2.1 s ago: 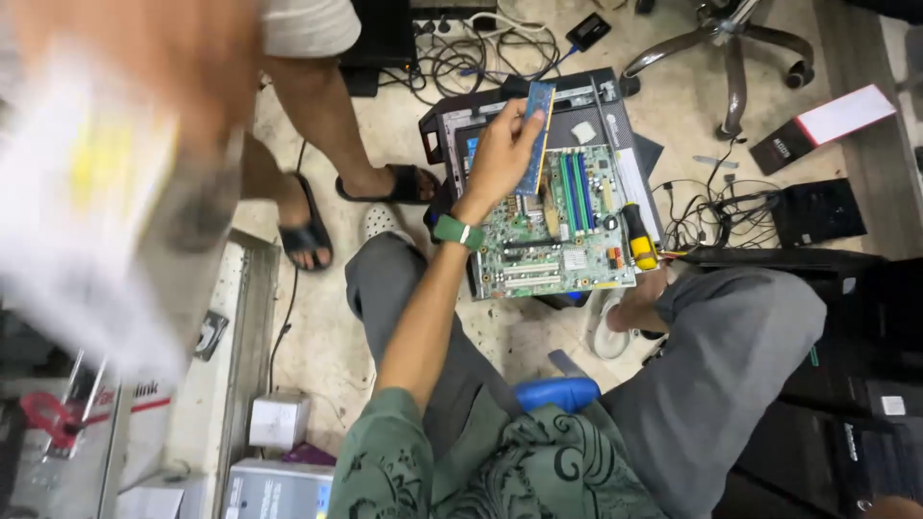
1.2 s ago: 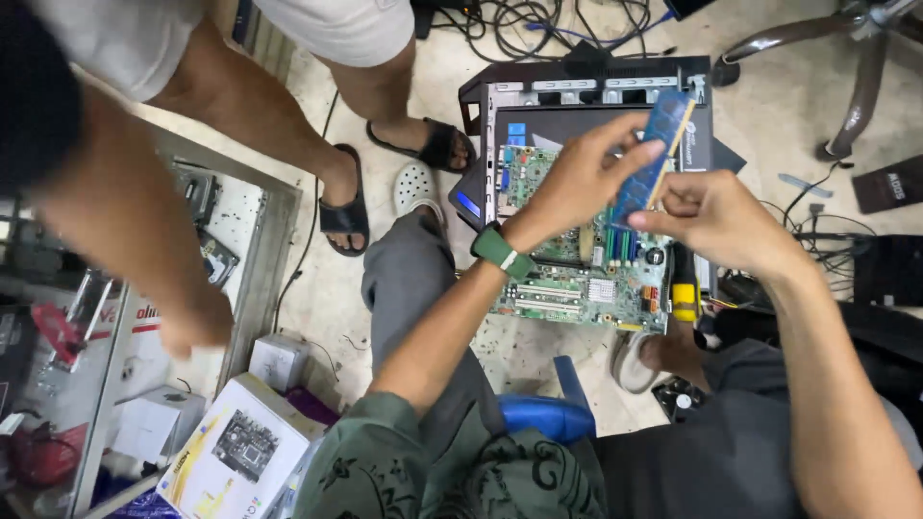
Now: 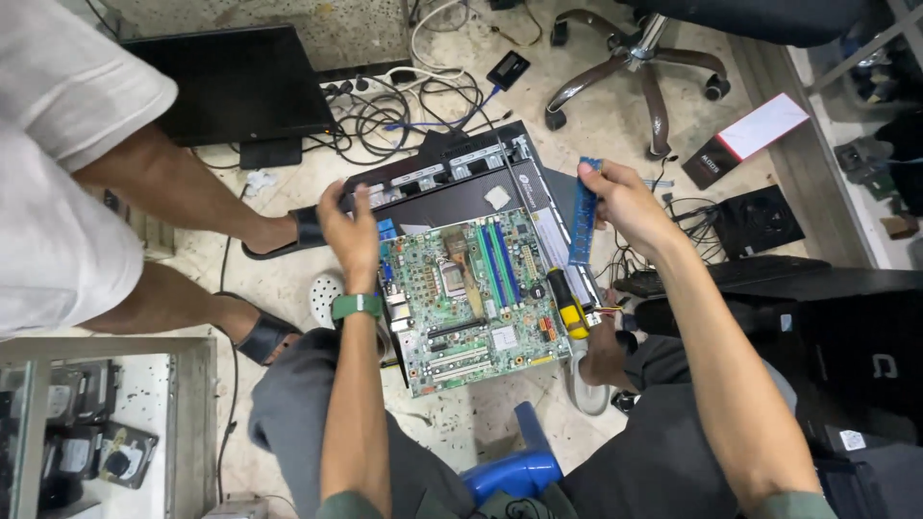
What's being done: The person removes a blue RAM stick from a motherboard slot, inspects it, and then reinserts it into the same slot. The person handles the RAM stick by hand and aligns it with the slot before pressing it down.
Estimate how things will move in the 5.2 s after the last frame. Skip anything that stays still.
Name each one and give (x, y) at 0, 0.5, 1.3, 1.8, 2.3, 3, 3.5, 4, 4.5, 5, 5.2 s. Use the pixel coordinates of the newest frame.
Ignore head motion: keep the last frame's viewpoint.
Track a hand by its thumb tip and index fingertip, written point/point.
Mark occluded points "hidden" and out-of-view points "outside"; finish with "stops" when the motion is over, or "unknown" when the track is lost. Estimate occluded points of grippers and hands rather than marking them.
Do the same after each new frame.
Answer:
blue RAM stick: (584, 212) (591, 241) (618, 272) (644, 170) (521, 241) (515, 233) (518, 237) (522, 254) (542, 256) (540, 258) (536, 266)
computer case with green motherboard on top: (461, 270) (467, 264) (492, 274) (500, 280) stops
small white eraser: hidden hidden hidden hidden hidden (556, 236) (537, 245) (545, 242) (577, 216) (578, 213) (573, 220)
left hand: (363, 189)/(342, 185) (347, 221)/(358, 229) (395, 229)/(397, 230) (407, 178)/(419, 189) (508, 226)/(515, 234) (511, 221)/(505, 206) (518, 228)/(512, 208) (523, 242)/(520, 222) (544, 246)/(539, 225) (542, 244)/(543, 227) (541, 243)/(545, 237)
right hand: (580, 167)/(577, 185) (593, 204)/(587, 218) (613, 233)/(609, 248) (645, 150)/(633, 177) (528, 274)/(518, 253) (562, 244)/(554, 229) (540, 253)/(533, 232) (541, 250)/(538, 233) (568, 225)/(572, 202) (570, 224)/(570, 203) (569, 229)/(567, 209)

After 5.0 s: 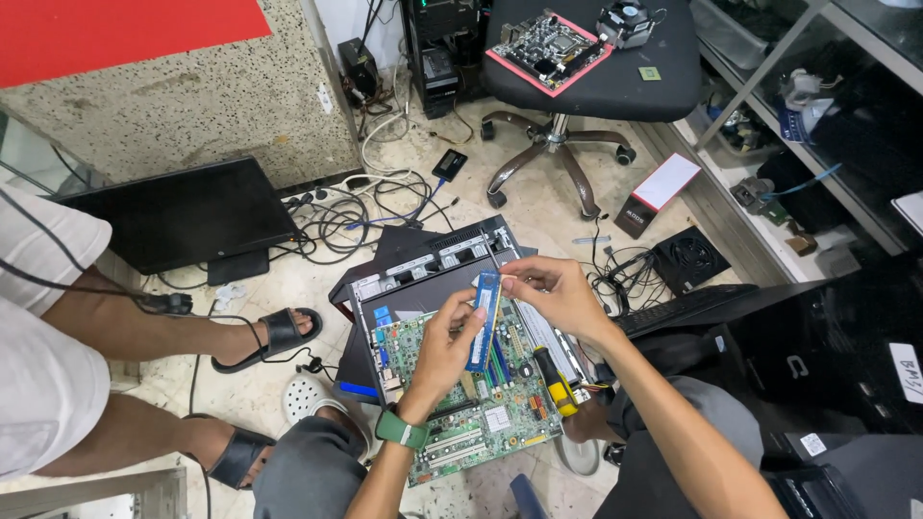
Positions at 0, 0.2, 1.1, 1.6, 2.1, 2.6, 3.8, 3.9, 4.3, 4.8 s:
blue RAM stick: (483, 321) (480, 330) (470, 329) (471, 327) (474, 328) (474, 328) (460, 321) (457, 322) (451, 316) (445, 314)
small white eraser: (505, 278) (502, 285) (495, 289) (503, 280) (500, 279) (495, 287) (475, 320) (473, 331) (468, 339) hidden
left hand: (481, 309)/(482, 295) (480, 308)/(484, 303) (472, 306)/(478, 302) (468, 305)/(474, 301) (473, 305)/(477, 303) (474, 306)/(477, 305) (457, 299)/(463, 297) (454, 298)/(460, 296) (444, 294)/(451, 291) (436, 291)/(444, 287)
right hand: (500, 288)/(497, 271) (499, 293)/(495, 277) (491, 296)/(489, 281) (501, 288)/(498, 273) (495, 291)/(494, 275) (491, 293)/(491, 277) (475, 328)/(470, 318) (474, 336)/(469, 326) (470, 349)/(466, 342) (476, 395)/(470, 390)

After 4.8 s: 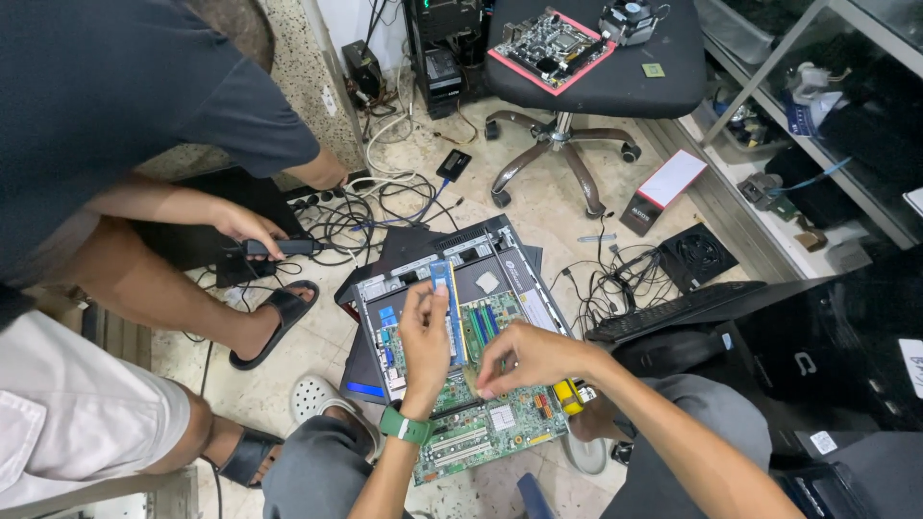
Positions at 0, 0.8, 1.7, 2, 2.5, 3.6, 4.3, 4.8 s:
blue RAM stick: (448, 313) (460, 317) (490, 324) (463, 291) (436, 299) (445, 304) stops
small white eraser: hidden hidden hidden hidden hidden (492, 302) (472, 312) (473, 311)
left hand: (439, 290)/(447, 286) (454, 294)/(459, 293) (491, 315)/(487, 308) (450, 294)/(462, 295) (433, 289)/(449, 300) (448, 290)/(457, 296) (445, 298)/(454, 305) (444, 292)/(456, 295)
right hand: (479, 393)/(473, 388) (470, 373)/(480, 377) (501, 304)/(501, 298) (494, 306)/(493, 303) (506, 317)/(480, 291) (496, 302)/(487, 299) (480, 320)/(468, 312) (477, 317)/(473, 304)

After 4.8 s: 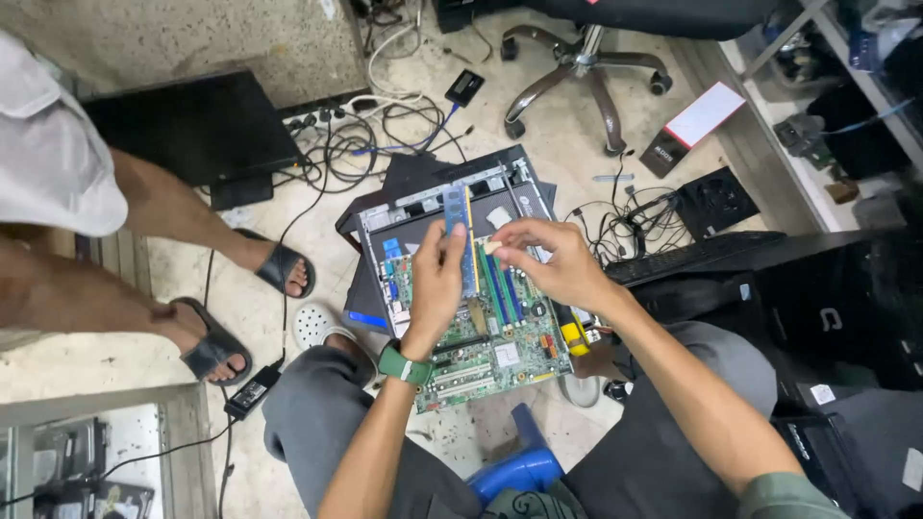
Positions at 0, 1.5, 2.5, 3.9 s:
blue RAM stick: (460, 242) (459, 242) (485, 257) (469, 250)
small white eraser: (490, 247) (478, 289) (502, 239) (542, 210)
left hand: (458, 225)/(471, 229) (454, 232)/(470, 234) (484, 241)/(500, 245) (486, 248)/(492, 238)
right hand: (494, 253)/(491, 239) (486, 288)/(475, 281) (504, 250)/(500, 234) (545, 198)/(531, 197)

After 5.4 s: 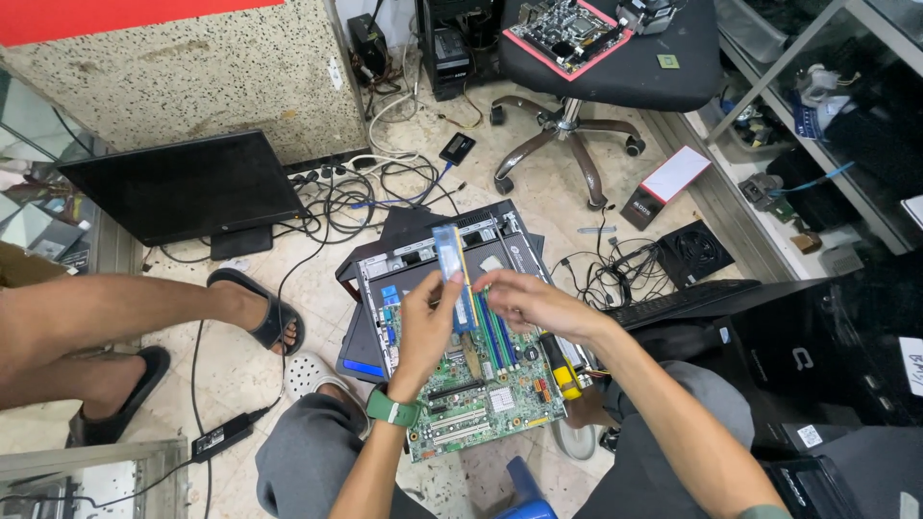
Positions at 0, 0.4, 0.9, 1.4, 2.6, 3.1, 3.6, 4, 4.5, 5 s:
blue RAM stick: (456, 278) (454, 279) (459, 280) (461, 284) (488, 303) (468, 292) (468, 292) (463, 289) (452, 286) (422, 276)
small white eraser: hidden hidden hidden (474, 299) (514, 261) (488, 289) (486, 283) (480, 290) (470, 310) (470, 329)
left hand: (460, 275)/(468, 296) (454, 275)/(458, 304) (459, 278)/(466, 298) (460, 281)/(468, 290) (489, 297)/(496, 309) (469, 286)/(486, 293) (465, 289)/(478, 293) (460, 287)/(474, 287) (449, 283)/(461, 286) (421, 269)/(434, 274)
right hand: (496, 301)/(475, 297) (499, 284)/(494, 259) (499, 279)/(497, 270) (479, 308)/(473, 291) (517, 264)/(516, 249) (490, 295)/(489, 282) (486, 290)/(485, 276) (482, 299)/(480, 284) (468, 323)/(469, 307) (471, 335)/(469, 323)

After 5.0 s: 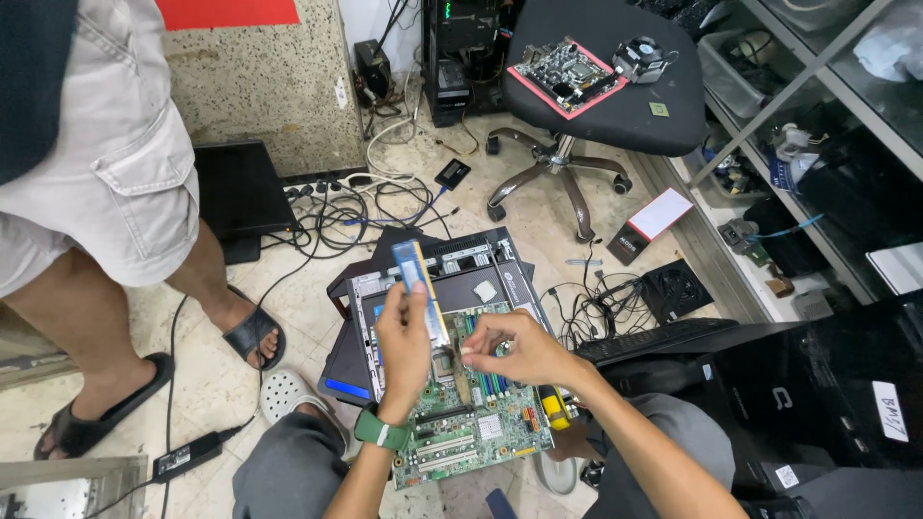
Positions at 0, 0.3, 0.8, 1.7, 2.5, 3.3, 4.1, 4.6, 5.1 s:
blue RAM stick: (421, 294) (418, 287) (446, 286) (450, 289) (457, 291) (464, 293) (465, 299) stops
small white eraser: (466, 350) (513, 295) (515, 300) (512, 304) stops
left hand: (421, 287)/(433, 293) (415, 290)/(423, 290) (451, 300)/(450, 288) (455, 305)/(452, 290) (459, 307)/(459, 296) (466, 310)/(466, 294) (471, 313)/(468, 309) stops
right hand: (466, 356)/(465, 344) (510, 284)/(498, 275) (507, 282)/(494, 277) (504, 285)/(493, 280) (502, 287)/(492, 283) stops

